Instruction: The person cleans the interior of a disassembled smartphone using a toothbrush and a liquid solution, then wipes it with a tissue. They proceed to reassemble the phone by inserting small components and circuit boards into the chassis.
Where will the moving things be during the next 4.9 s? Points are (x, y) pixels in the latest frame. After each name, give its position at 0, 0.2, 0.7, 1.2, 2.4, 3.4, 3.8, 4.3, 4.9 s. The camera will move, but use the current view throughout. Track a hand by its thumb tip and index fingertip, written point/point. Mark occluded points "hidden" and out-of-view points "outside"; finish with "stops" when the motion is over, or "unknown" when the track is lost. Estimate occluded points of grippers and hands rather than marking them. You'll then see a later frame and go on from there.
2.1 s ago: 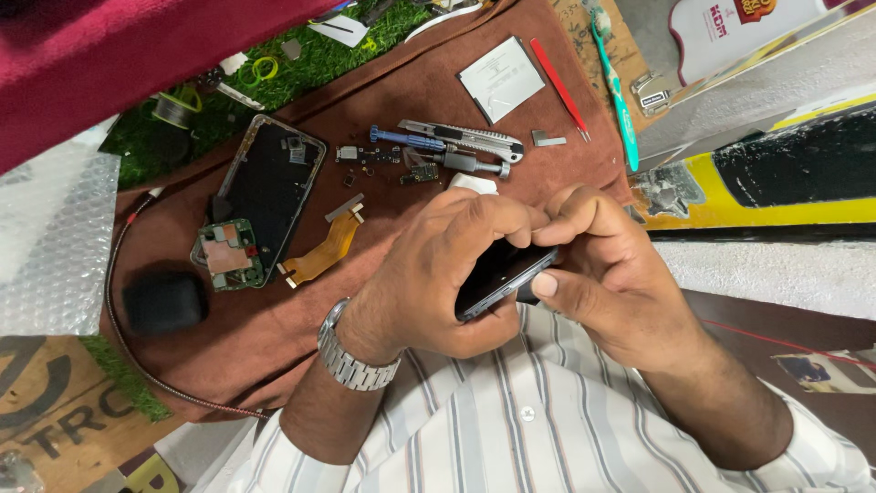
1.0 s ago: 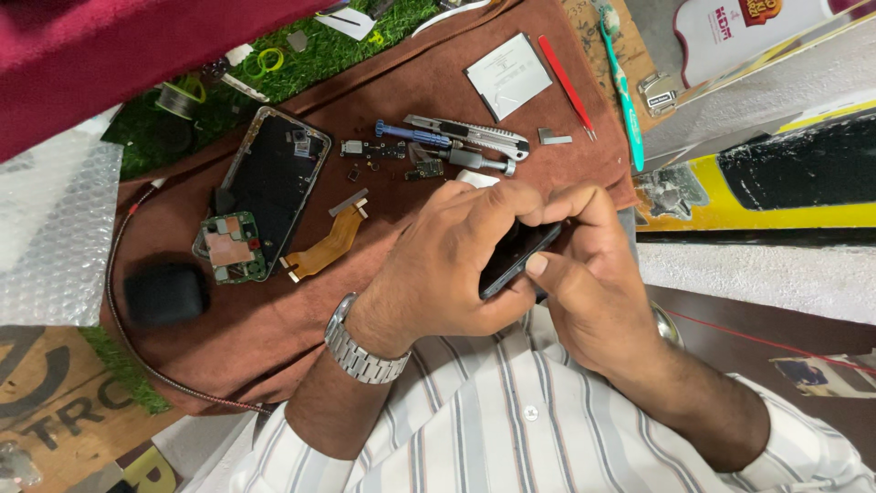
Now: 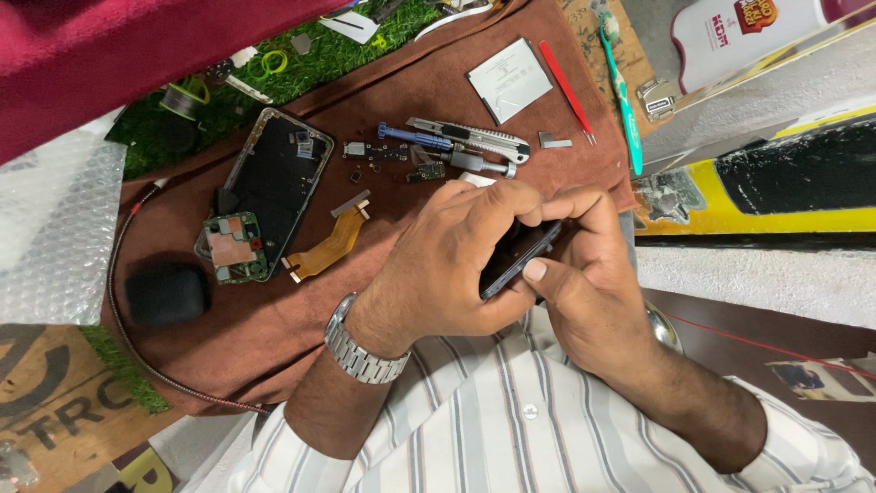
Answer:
smartphone chassis with silver interior: (519, 255) (518, 250) (522, 247) (526, 250) (417, 180) (549, 250) (453, 210) (445, 201) (449, 228)
green toothbrush: (623, 93) (623, 93) (623, 93) (623, 93) (623, 93) (623, 93) (623, 93) (605, 95) (560, 241)
left hand: (530, 276)/(531, 214) (534, 271)/(529, 209) (535, 269)/(534, 208) (539, 271)/(542, 212) (288, 146)/(318, 81) (547, 261)/(549, 231) (412, 155)/(411, 136) (320, 142)/(405, 110) (349, 200)/(481, 131)
right hand: (530, 269)/(547, 216) (531, 267)/(547, 209) (537, 263)/(552, 210) (542, 266)/(554, 216) (509, 244)/(498, 223) (558, 256)/(570, 230) (609, 188)/(621, 144) (609, 115)/(627, 94) (604, 205)/(583, 204)

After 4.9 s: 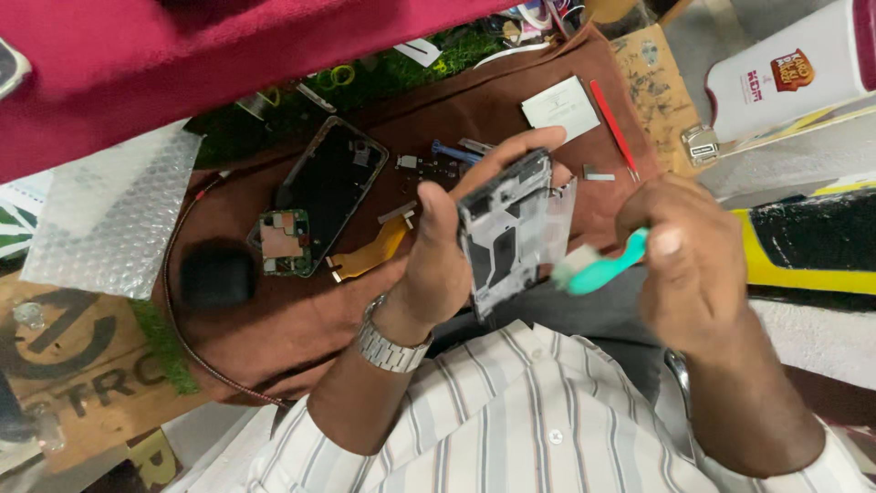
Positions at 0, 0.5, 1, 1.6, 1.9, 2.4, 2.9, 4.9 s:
smartphone chassis with silver interior: (509, 233) (553, 315) (557, 334) (564, 335) (553, 321) (493, 266) (457, 221) (478, 220)
green toothbrush: (632, 253) (670, 223) (609, 304) (627, 286) (622, 271) (663, 174) (566, 232) (528, 258)
left hand: (420, 192)/(545, 142) (507, 369)/(610, 222) (504, 478)/(603, 237) (530, 467)/(599, 245) (530, 446)/(594, 240) (345, 241)/(548, 179) (360, 142)/(454, 100) (543, 247)/(508, 269)
right hand: (671, 225)/(640, 225) (681, 171)/(680, 213) (666, 224)/(658, 218) (655, 226)/(644, 220) (652, 211)/(641, 218) (669, 194)/(641, 184) (538, 256)/(532, 217) unknown

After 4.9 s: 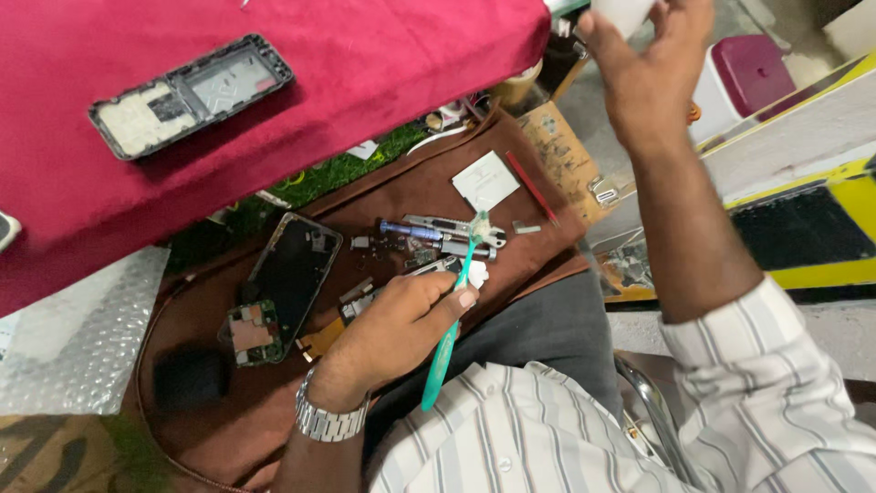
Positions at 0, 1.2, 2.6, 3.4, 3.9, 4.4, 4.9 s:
smartphone chassis with silver interior: (418, 275) (418, 275) (418, 275) (428, 298) (428, 299) (428, 305) (450, 310)
green toothbrush: (457, 304) (445, 323) (450, 256) (625, 221) (624, 231) (619, 237) (637, 218)
translucent squeeze bottle with yellow nozzle: hidden (600, 188) (580, 150) stops
left hand: (471, 294)/(451, 315) (459, 309)/(444, 323) (466, 266)/(466, 262) (424, 315)/(409, 263) (423, 301)/(410, 269) (423, 302)/(418, 275) (447, 292)/(455, 241)

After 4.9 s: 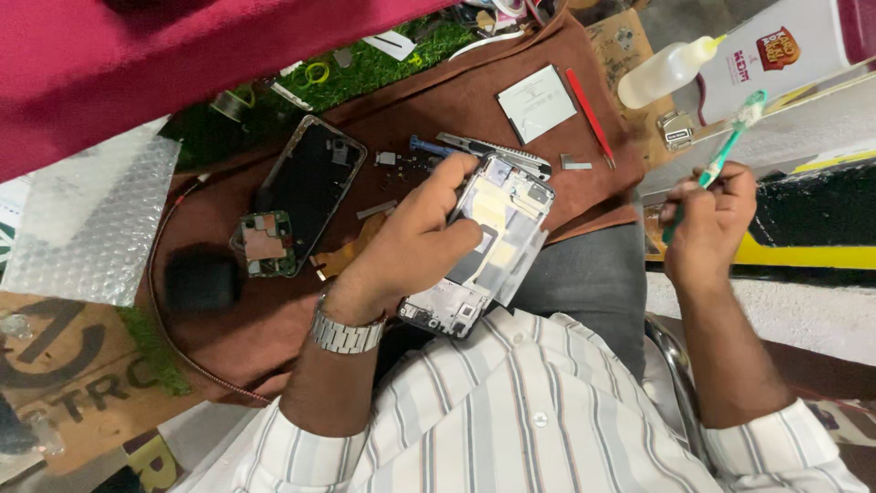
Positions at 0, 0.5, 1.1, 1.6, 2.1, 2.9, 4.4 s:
smartphone chassis with silver interior: (476, 246) (494, 257) (501, 194) (504, 227) (509, 236) (513, 215) (524, 239)
green toothbrush: (712, 170) (585, 172) (624, 178) (592, 216) (585, 213) (651, 179) (586, 250)
left hand: (474, 227)/(492, 169) (495, 251)/(523, 183) (502, 208)/(510, 164) (520, 237)/(549, 190) (517, 249)/(554, 206) (503, 240)/(544, 192) (532, 280)/(556, 185)
right hand: (688, 178)/(701, 169) (534, 205)/(556, 201) (630, 186)/(609, 170) (604, 223)/(600, 213) (594, 222)/(595, 209) (635, 186)/(633, 182) (578, 288)/(556, 217)

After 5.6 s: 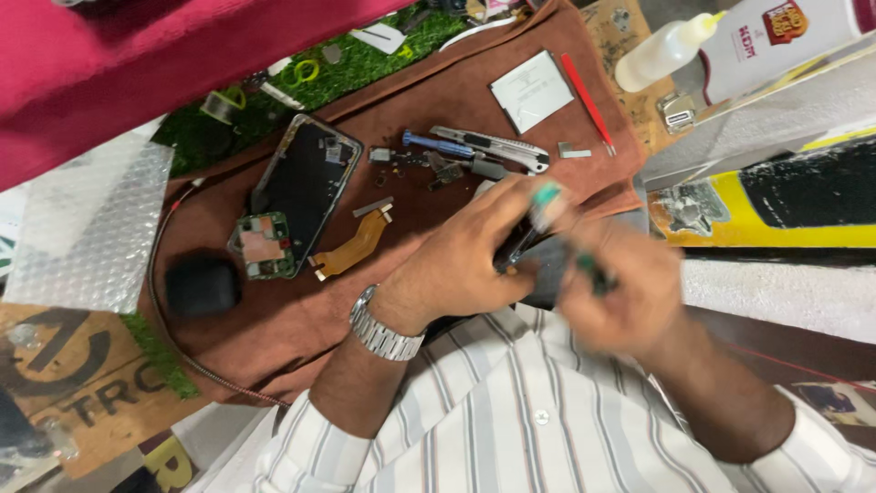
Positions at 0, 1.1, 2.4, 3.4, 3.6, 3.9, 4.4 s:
smartphone chassis with silver interior: (520, 244) (533, 232) (529, 231) (468, 209) (503, 221) (486, 251) (487, 221)
green toothbrush: (580, 251) (642, 214) (630, 196) (517, 126) stops
small white tissue: (485, 189) (485, 189) (485, 189) (535, 182) (568, 141) (480, 211) (517, 166)
left hand: (532, 275)/(557, 183) (536, 268)/(564, 181) (530, 265)/(555, 188) (495, 275)/(505, 175) (522, 280)/(533, 182) (521, 278)/(530, 217) (509, 263)/(519, 179)
right hand: (581, 276)/(555, 213) (594, 234)/(593, 176) (603, 206)/(603, 150) (539, 176)/(546, 172) (583, 167)/(600, 164) (516, 234)/(505, 225) (534, 196)/(532, 189)

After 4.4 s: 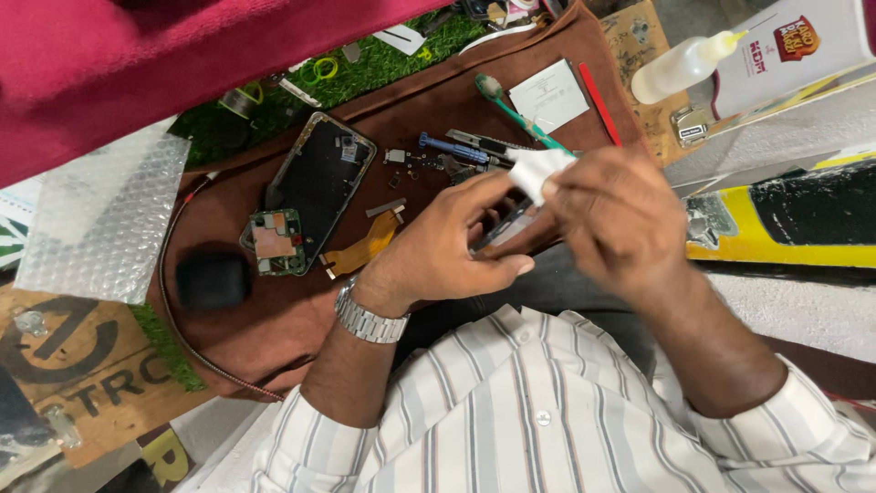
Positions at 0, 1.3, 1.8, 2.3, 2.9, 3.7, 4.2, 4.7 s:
smartphone chassis with silver interior: (504, 226) (507, 240) (504, 240) (506, 240) (461, 246) (460, 221) (423, 194) (418, 181)
small white tissue: (538, 173) (544, 195) (546, 211) (538, 208) (580, 212) (526, 264) (498, 291) (456, 233)
left hand: (524, 269)/(538, 185) (523, 276)/(539, 205) (520, 276)/(543, 203) (522, 272)/(546, 198) (344, 152)/(512, 179) (360, 134)/(484, 134) (300, 145)/(397, 119) (342, 150)/(406, 139)
right hand: (552, 203)/(551, 196) (546, 223)/(542, 216) (563, 228)/(568, 208) (544, 224)/(545, 216) (604, 200)/(599, 188) (530, 244)/(527, 235) (531, 296)/(525, 289) (480, 252)/(481, 238)

